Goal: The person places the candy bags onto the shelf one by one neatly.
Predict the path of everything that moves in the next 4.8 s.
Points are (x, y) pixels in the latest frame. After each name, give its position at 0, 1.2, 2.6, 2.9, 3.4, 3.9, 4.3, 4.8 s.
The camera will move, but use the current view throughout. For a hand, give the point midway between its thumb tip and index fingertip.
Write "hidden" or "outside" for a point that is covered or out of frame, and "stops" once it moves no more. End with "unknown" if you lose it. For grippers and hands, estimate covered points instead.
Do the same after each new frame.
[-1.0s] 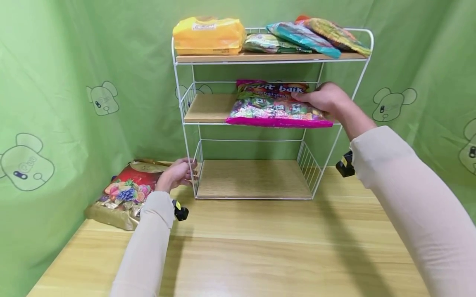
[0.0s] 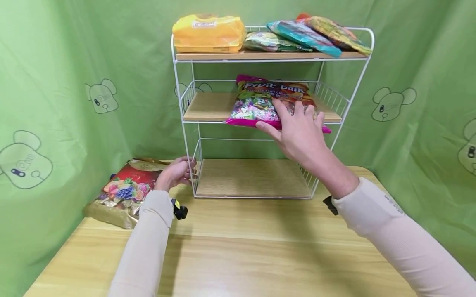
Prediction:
pink fruit candy bag: (275, 102) (242, 103) (227, 102) stops
right hand: (276, 111) (245, 111) (247, 97) (270, 95) (304, 142) (334, 182) (337, 162) (329, 158)

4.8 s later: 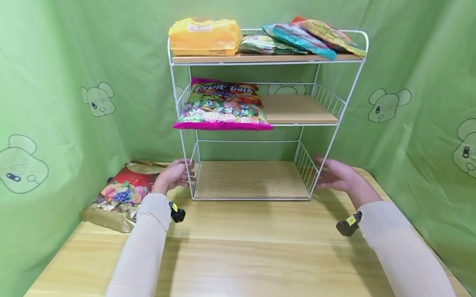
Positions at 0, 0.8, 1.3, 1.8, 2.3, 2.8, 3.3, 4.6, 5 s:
left hand: (207, 166) (207, 166) (207, 166) (207, 166) (207, 166) (207, 166) (207, 166) (206, 164) (183, 165)
right hand: (326, 159) (319, 164) stops

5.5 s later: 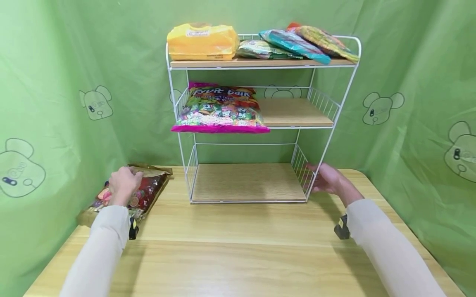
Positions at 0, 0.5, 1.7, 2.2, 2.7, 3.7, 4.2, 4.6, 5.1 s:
red and gold candy bag: (126, 196) (128, 196) (143, 204) (157, 214) (160, 219) (157, 220) (157, 220) (156, 218) (155, 215)
left hand: (151, 177) (150, 175) (164, 190) (181, 202) (185, 205) (154, 196) (157, 204) (157, 203) (153, 192)

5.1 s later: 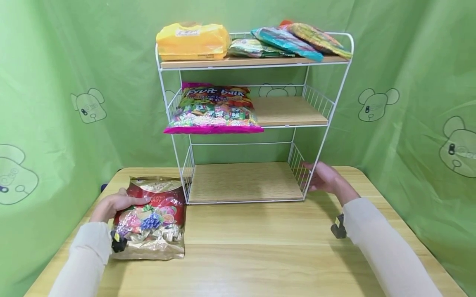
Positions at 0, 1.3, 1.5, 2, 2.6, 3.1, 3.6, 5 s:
red and gold candy bag: (150, 218) (142, 215) (138, 216) (130, 216) (145, 219) (180, 204) (212, 186) (222, 188)
left hand: (148, 194) (159, 185) (160, 179) (158, 182) (177, 194) (204, 176) (223, 158) (221, 166)

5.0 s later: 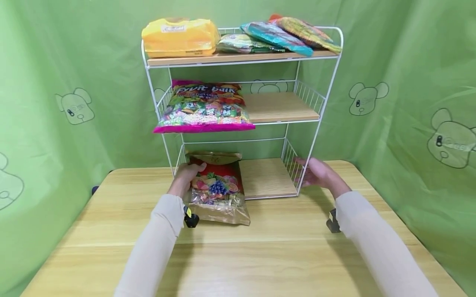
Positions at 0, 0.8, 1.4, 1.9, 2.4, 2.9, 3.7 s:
left hand: (215, 165) (213, 163) (242, 187) (241, 182) (240, 176) (240, 177) unknown

